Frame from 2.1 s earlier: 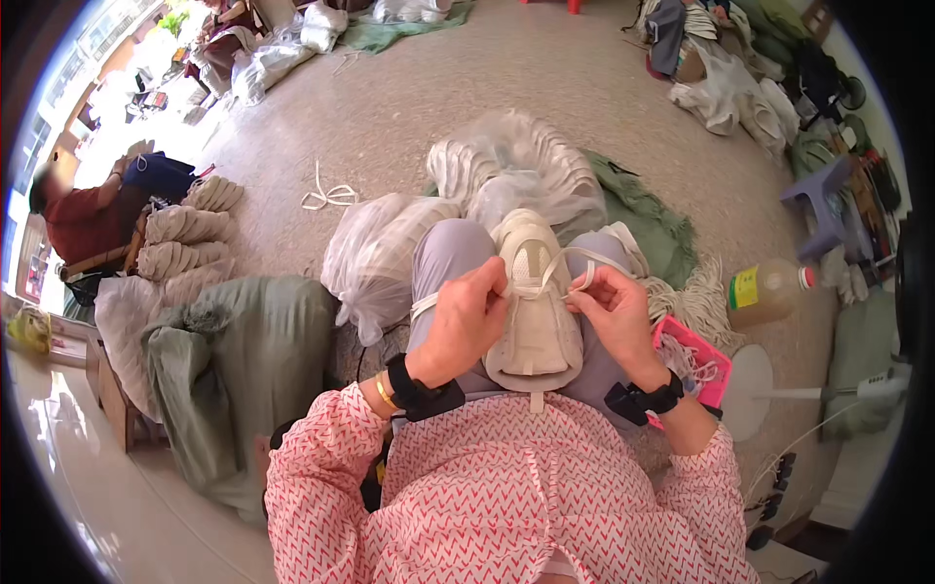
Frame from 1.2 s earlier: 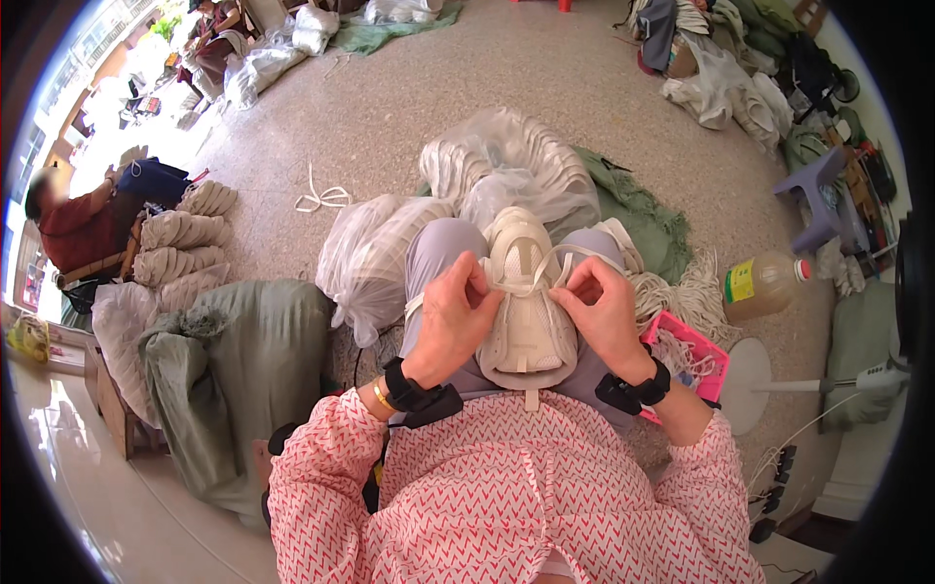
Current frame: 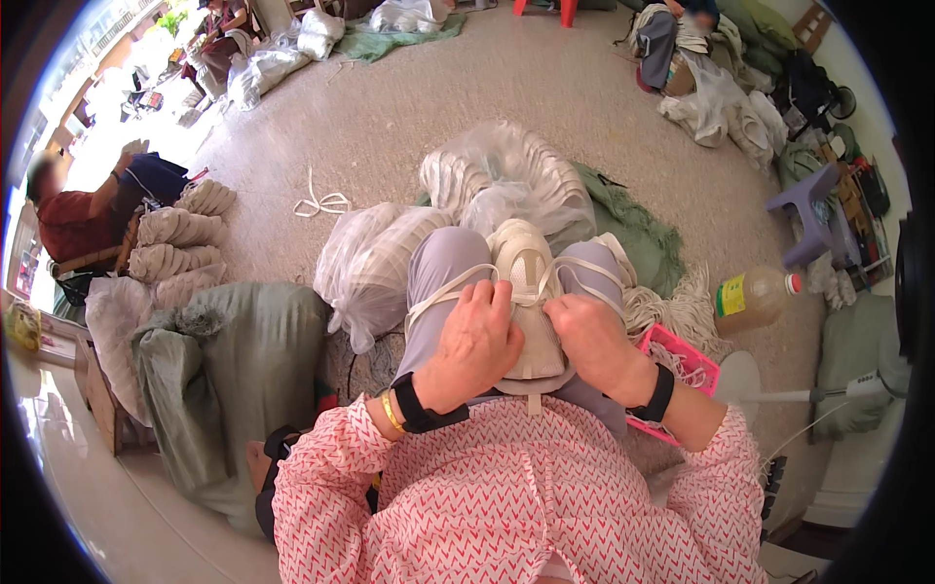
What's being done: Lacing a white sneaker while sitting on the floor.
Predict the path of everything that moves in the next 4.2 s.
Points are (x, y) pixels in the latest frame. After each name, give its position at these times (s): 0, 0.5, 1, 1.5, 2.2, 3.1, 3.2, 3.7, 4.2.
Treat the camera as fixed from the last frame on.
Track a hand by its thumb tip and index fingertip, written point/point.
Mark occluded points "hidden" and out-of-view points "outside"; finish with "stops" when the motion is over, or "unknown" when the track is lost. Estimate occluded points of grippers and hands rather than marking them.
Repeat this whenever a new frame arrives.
left hand: (511, 321)/(505, 300) (509, 320)/(500, 298) (506, 318)/(502, 301) (504, 309)/(507, 291) (513, 300)/(513, 289) (453, 317)/(447, 317) (396, 324)/(387, 325) (441, 299)/(420, 301) (491, 294)/(478, 284)
right hand: (555, 325)/(553, 315) (525, 336)/(528, 330) (514, 311)/(518, 307) (518, 318)/(519, 305) (590, 374)/(595, 364) (616, 325)/(618, 337) (665, 340)/(671, 343) (663, 314)/(659, 309) (570, 319)/(569, 317)

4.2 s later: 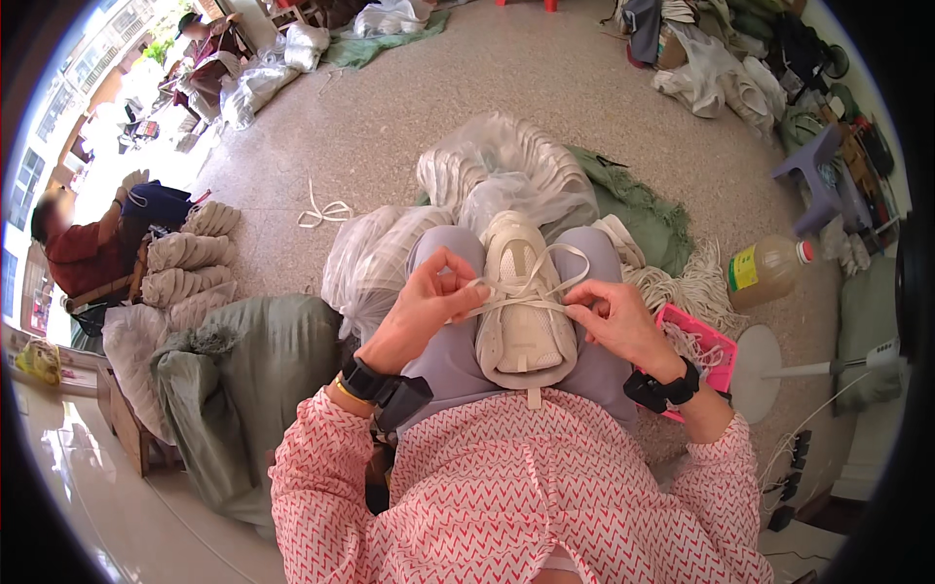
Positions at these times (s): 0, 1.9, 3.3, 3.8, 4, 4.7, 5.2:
left hand: (484, 289)/(471, 280) (504, 315)/(498, 310) (372, 368)/(359, 358) (485, 346)/(479, 328) (493, 334)/(482, 318) (475, 344)/(461, 342) (407, 367)/(390, 365)
right hand: (570, 308)/(569, 306) (548, 297)/(552, 287) (552, 272)/(551, 267) (560, 272)/(561, 268) (562, 278)/(561, 272) (552, 292)/(558, 285) (548, 308)/(551, 287)

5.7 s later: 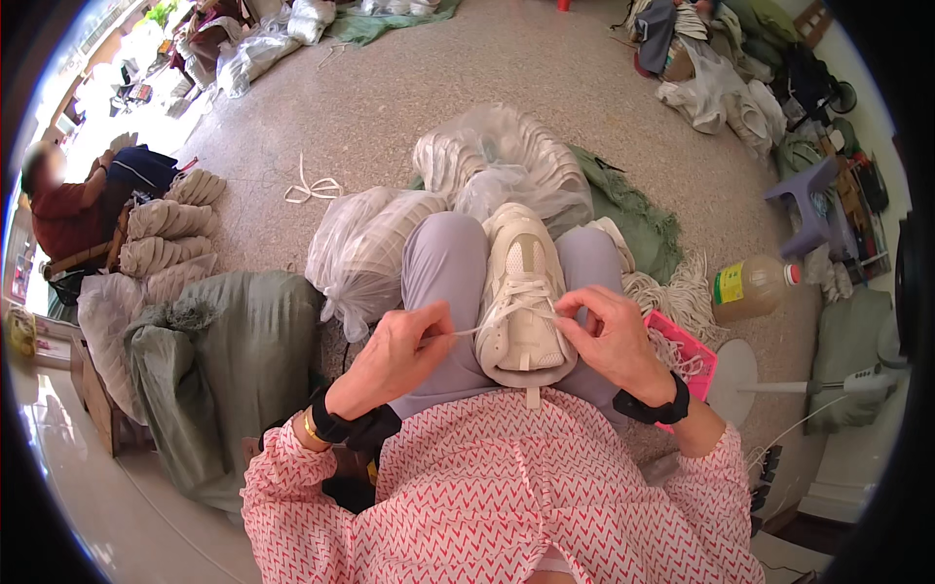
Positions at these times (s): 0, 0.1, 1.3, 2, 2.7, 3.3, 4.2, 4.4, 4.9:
left hand: (449, 340)/(438, 335) (445, 326)/(437, 324) (353, 316)/(346, 313) (200, 276)/(195, 276) (162, 304)/(161, 307) (195, 278)/(192, 277) (427, 377)/(419, 375) (453, 338)/(441, 337) (474, 301)/(466, 301)
right hand: (559, 321)/(566, 310) (550, 318)/(556, 310) (669, 322)/(668, 320) (727, 313)/(727, 313) (766, 329)/(765, 324) (739, 333)/(738, 340) (590, 337)/(580, 334) (581, 301)/(572, 287) (561, 286)/(555, 266)

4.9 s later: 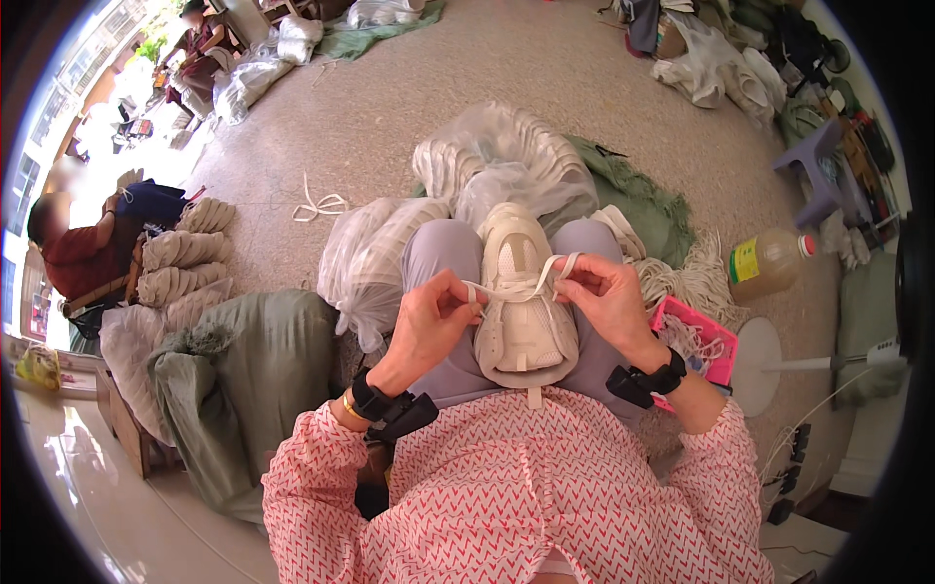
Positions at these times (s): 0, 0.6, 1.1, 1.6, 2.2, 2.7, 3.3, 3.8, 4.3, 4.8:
white shoelace: (522, 291) (521, 291) (521, 289) (521, 289) (521, 290) (520, 288) (518, 289) (510, 291) (520, 296) (544, 295)
left hand: (473, 305)/(465, 305) (479, 304)/(468, 302) (487, 295)/(473, 295) (489, 299)/(481, 297) (493, 299)/(472, 299) (494, 301)/(484, 296) (507, 317)/(491, 299) (495, 311)/(488, 302) (494, 309)/(492, 295) (534, 322)/(537, 312)
right hand: (558, 282)/(551, 263) (554, 291)/(555, 286) (550, 294)/(561, 290) (550, 293)/(561, 287) (548, 319)/(561, 295) (566, 307)/(565, 297) (552, 303)/(547, 291) (510, 311)/(516, 303) (555, 312)/(563, 312) (588, 269)/(596, 282)

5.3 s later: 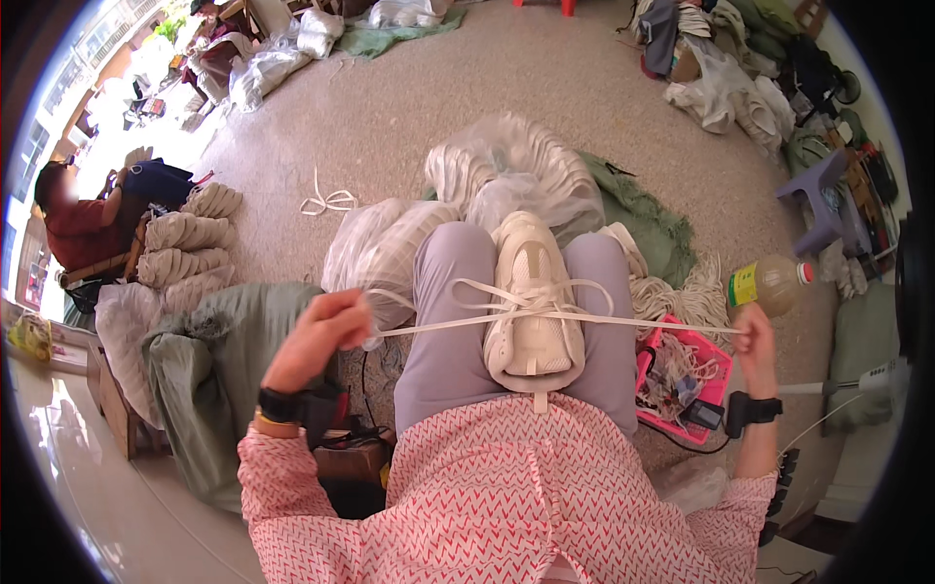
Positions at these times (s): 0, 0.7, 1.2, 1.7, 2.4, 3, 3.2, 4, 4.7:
left hand: (369, 305)/(361, 329) (485, 300)/(484, 285) (503, 312)/(489, 309) (511, 320)/(501, 308) (496, 332)/(488, 325) (373, 356)/(358, 349) (354, 364)/(343, 356) (494, 336)/(489, 322) (475, 333)/(467, 327)
right hand: (749, 308)/(752, 318) (591, 329)/(588, 320) (619, 338)/(624, 341) (638, 339)/(637, 331) (581, 311)/(575, 303) (568, 288)/(566, 277) (562, 304)/(555, 286) (566, 321)/(575, 321) (575, 332)/(581, 326)

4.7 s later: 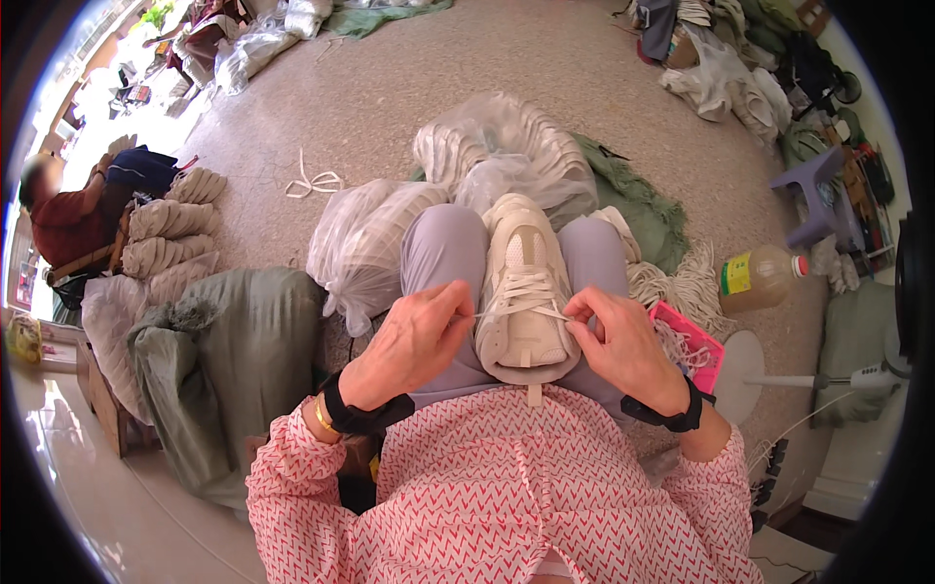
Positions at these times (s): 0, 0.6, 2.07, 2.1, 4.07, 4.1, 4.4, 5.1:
left hand: (467, 321)/(458, 314) (430, 319)/(422, 314) (197, 319)/(192, 319) (196, 320)/(191, 320) (461, 346)/(452, 340) (467, 346)/(458, 338) (477, 314)/(469, 311) (475, 306)/(473, 305)
right hand: (573, 321)/(579, 315) (607, 303)/(606, 299) (742, 309)/(737, 299) (743, 310)/(738, 300) (625, 327)/(614, 318) (619, 331)/(607, 321) (598, 321)/(588, 311) (580, 291)/(578, 287)

